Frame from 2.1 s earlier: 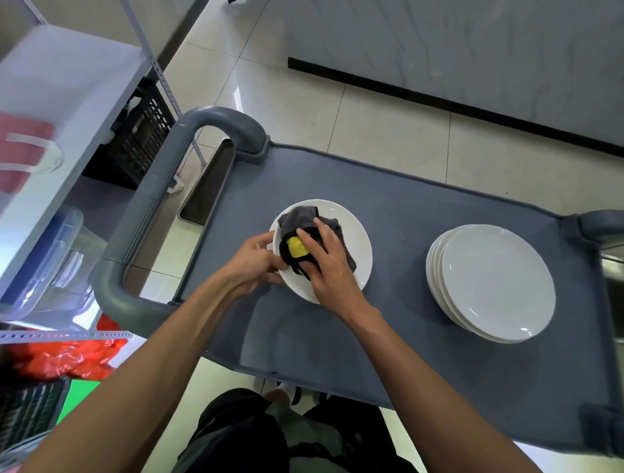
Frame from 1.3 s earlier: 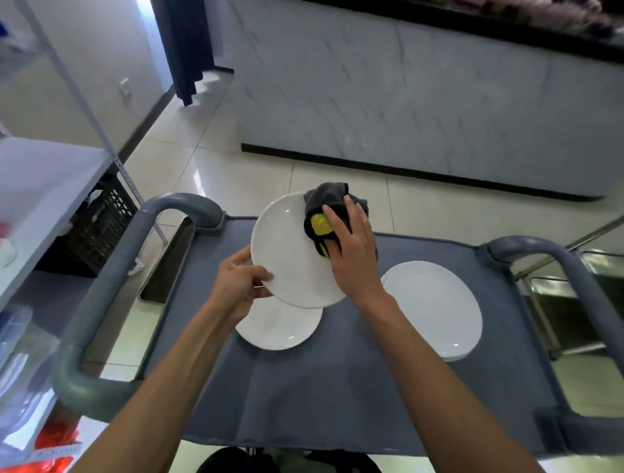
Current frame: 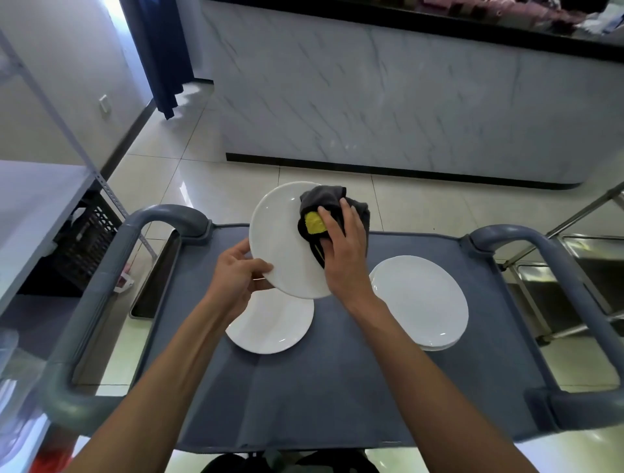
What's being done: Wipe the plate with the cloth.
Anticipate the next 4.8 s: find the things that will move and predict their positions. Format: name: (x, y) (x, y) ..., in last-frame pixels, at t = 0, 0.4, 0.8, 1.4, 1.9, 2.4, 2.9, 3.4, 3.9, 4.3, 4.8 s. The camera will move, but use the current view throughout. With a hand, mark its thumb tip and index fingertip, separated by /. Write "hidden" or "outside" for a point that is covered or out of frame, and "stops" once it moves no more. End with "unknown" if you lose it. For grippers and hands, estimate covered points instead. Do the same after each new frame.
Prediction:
grey and yellow cloth: (329, 218) (291, 218) (299, 246) (293, 215) (327, 210) (322, 233) (298, 234) (342, 201) (318, 208) (321, 217) (349, 232)
white round plate: (302, 240) (310, 253) (299, 243) (317, 258) (297, 247) (291, 217) (293, 205) (311, 230) (313, 247) (317, 255) (334, 261)
left hand: (271, 271)/(277, 241) (272, 276)/(281, 246) (265, 270)/(272, 237) (275, 277)/(287, 244) (262, 275)/(270, 243) (263, 250)/(261, 221) (264, 241)/(263, 210) (275, 256)/(281, 226) (275, 261)/(285, 230) (278, 269)/(291, 241) (295, 269)/(306, 238)
right hand: (327, 235)/(324, 208) (293, 238)/(282, 206) (308, 267)/(291, 237) (296, 232)/(284, 202) (330, 226)/(327, 197) (314, 251)/(319, 223) (293, 253)/(293, 226) (341, 220)/(341, 193) (313, 223)/(310, 198) (323, 220)/(339, 195) (347, 226)/(366, 192)

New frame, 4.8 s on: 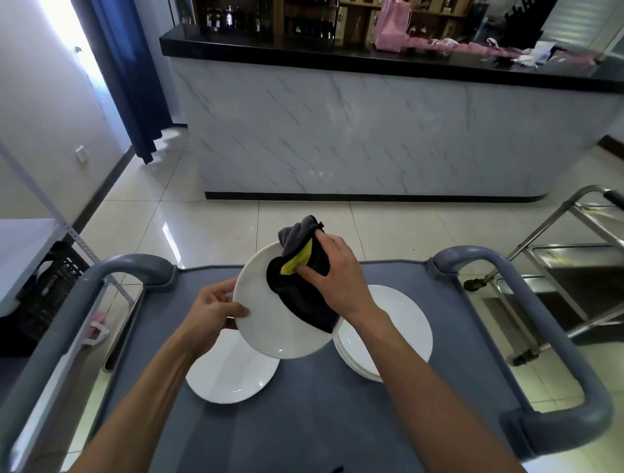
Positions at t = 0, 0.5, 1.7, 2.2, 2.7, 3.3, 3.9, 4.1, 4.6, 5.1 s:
grey and yellow cloth: (301, 270) (307, 278) (312, 301) (316, 322) (319, 308) (296, 272) (304, 285) (306, 285) (299, 285) (302, 277)
white round plate: (288, 300) (290, 299) (289, 302) (297, 292) (275, 283) (298, 309) (295, 309) (296, 309) (293, 296) (305, 290)
left hand: (249, 313)/(260, 280) (253, 300)/(261, 279) (255, 287)/(268, 318) (254, 299)/(264, 292) (248, 292)/(241, 274) (276, 311)/(271, 285) (277, 311)/(271, 288) (278, 312)/(272, 288) (275, 303)/(270, 281) (291, 301)/(285, 275)
right hand: (298, 265)/(315, 230) (316, 279)/(320, 246) (341, 294)/(326, 278) (344, 305)/(327, 303) (342, 300)/(324, 283) (312, 265)/(300, 247) (297, 290)/(326, 280) (303, 287)/(322, 250) (304, 304)/(308, 271) (319, 289)/(313, 262)

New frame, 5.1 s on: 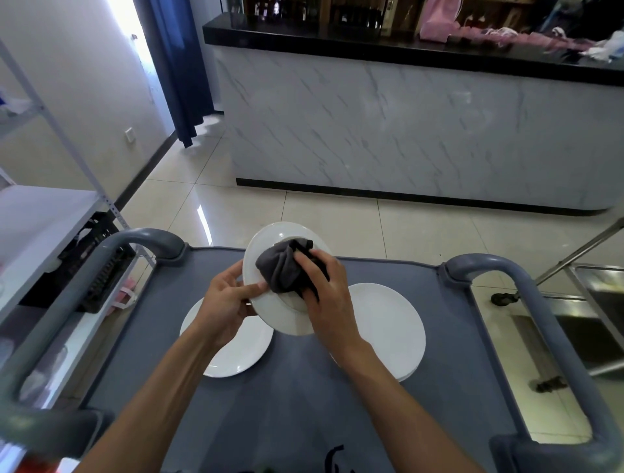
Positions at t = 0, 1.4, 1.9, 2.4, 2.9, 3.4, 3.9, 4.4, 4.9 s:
grey and yellow cloth: (288, 265) (300, 245) (264, 263) (253, 241) (266, 230) (294, 231) (357, 255) (428, 282) (463, 319)
white round plate: (289, 278) (255, 256) (254, 243) (270, 256) (280, 269) (277, 266) (321, 267) (374, 265) (386, 299)
left hand: (272, 287)/(272, 261) (226, 272)/(227, 249) (235, 262)/(234, 240) (250, 273)/(251, 252) (249, 281)/(254, 255) (248, 284)/(253, 262) (299, 276)/(301, 258) (359, 277)/(361, 276) (366, 312)/(378, 309)
right hand: (305, 279)/(300, 251) (312, 255)/(314, 231) (281, 278)/(280, 250) (277, 251)/(273, 224) (289, 236)/(285, 210) (316, 233)/(311, 211) (376, 262)/(374, 239) (446, 291)/(448, 268) (483, 334)/(492, 310)

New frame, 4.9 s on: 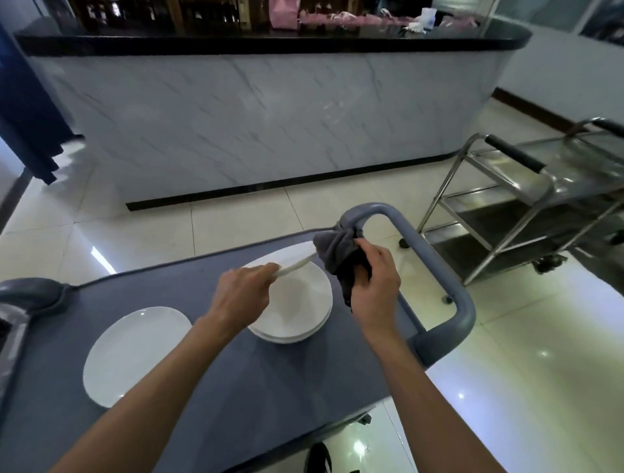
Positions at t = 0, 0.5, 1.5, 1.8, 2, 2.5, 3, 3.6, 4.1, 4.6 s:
grey and yellow cloth: (340, 256) (349, 276) (315, 300) (303, 301) (280, 298) (183, 314) (122, 357) (122, 371) (130, 372) (110, 326)
white round plate: (284, 263) (286, 278) (281, 293) stops
white round plate: (137, 356) (137, 356) (137, 356) (137, 356) (137, 356) (137, 356) (137, 356) (137, 354) (136, 355) (160, 333)
left hand: (267, 280)/(275, 273) (267, 320)/(289, 308) (264, 339)/(284, 326) (263, 345)/(274, 325) (246, 339)/(253, 328) (146, 366)/(154, 354) (86, 398)/(84, 403) (102, 396)/(104, 387) (114, 400)/(119, 368) (128, 378)/(135, 345)
right hand: (357, 262)/(358, 240) (369, 282)/(367, 259) (335, 306)/(329, 285) (323, 306)/(317, 284) (304, 304)/(295, 283) (205, 314)/(194, 293) (146, 349)/(132, 334) (146, 385)/(123, 356) (163, 374)/(127, 356) (135, 332)/(104, 311)

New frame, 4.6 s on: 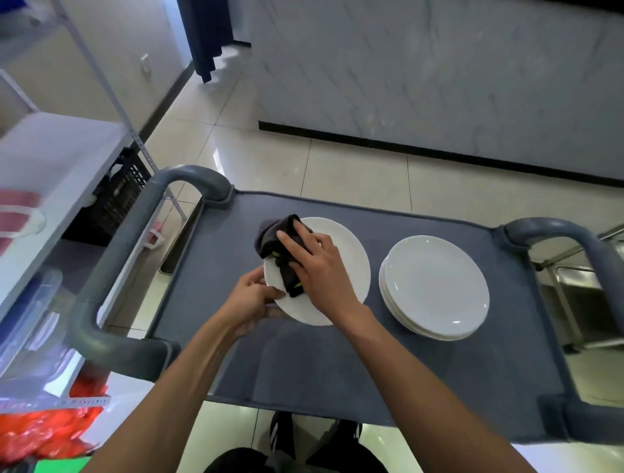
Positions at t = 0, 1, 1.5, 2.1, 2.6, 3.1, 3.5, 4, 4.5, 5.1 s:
grey and yellow cloth: (282, 247) (330, 239) (338, 256) (353, 216) (299, 241) (352, 226) (311, 229) (355, 202) (359, 250) (317, 255)
white round plate: (317, 271) (307, 225) (309, 222) (320, 254) (318, 247) (326, 251) (344, 263) (321, 245) (302, 218) (319, 229)
left hand: (282, 298)/(292, 271) (285, 270)/(283, 244) (282, 262)/(279, 231) (283, 286)/(291, 254) (285, 283)/(291, 249) (288, 281)/(299, 250) (303, 290)/(316, 262) (285, 280)/(291, 244) (286, 266)/(281, 233) (293, 271)/(295, 243)
right hand: (298, 260)/(283, 231) (337, 263)/(338, 225) (346, 281)/(351, 248) (374, 238)/(370, 202) (320, 260)/(305, 230) (369, 247)/(364, 214) (319, 248)/(308, 217) (368, 222)/(367, 186) (360, 254)/(384, 223) (323, 273)/(334, 236)

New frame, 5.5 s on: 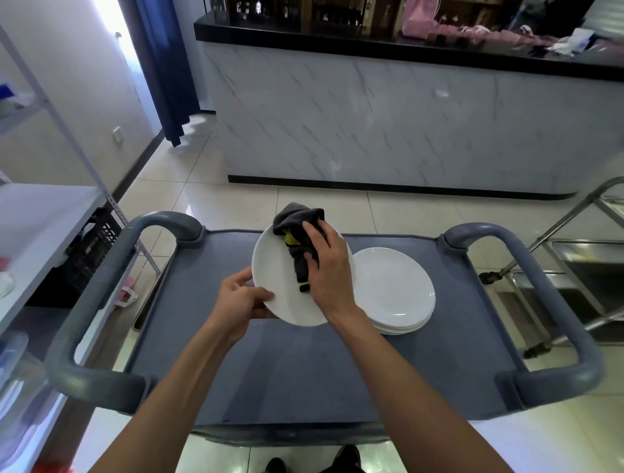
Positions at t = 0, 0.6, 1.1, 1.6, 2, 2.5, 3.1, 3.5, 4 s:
grey and yellow cloth: (298, 234) (311, 232) (329, 237) (342, 218) (348, 220) (350, 242) (341, 262) (318, 247) (306, 237)
white round plate: (303, 273) (280, 262) (293, 260) (310, 245) (327, 241) (321, 255) (305, 240) (320, 256) (316, 257)
left hand: (272, 298)/(277, 269) (241, 286)/(251, 258) (253, 279)/(265, 250) (271, 259)/(283, 250) (269, 247)/(292, 260) (299, 266)/(307, 272) (276, 249)/(278, 241) (300, 259)/(299, 244) (294, 260)/(293, 245)
right hand: (312, 255)/(308, 222) (315, 239)/(323, 204) (324, 240)/(337, 198) (354, 232)/(352, 193) (364, 228)/(364, 198) (365, 242)/(358, 225) (366, 275)/(342, 240) (333, 254)/(321, 220) (309, 247)/(303, 218)

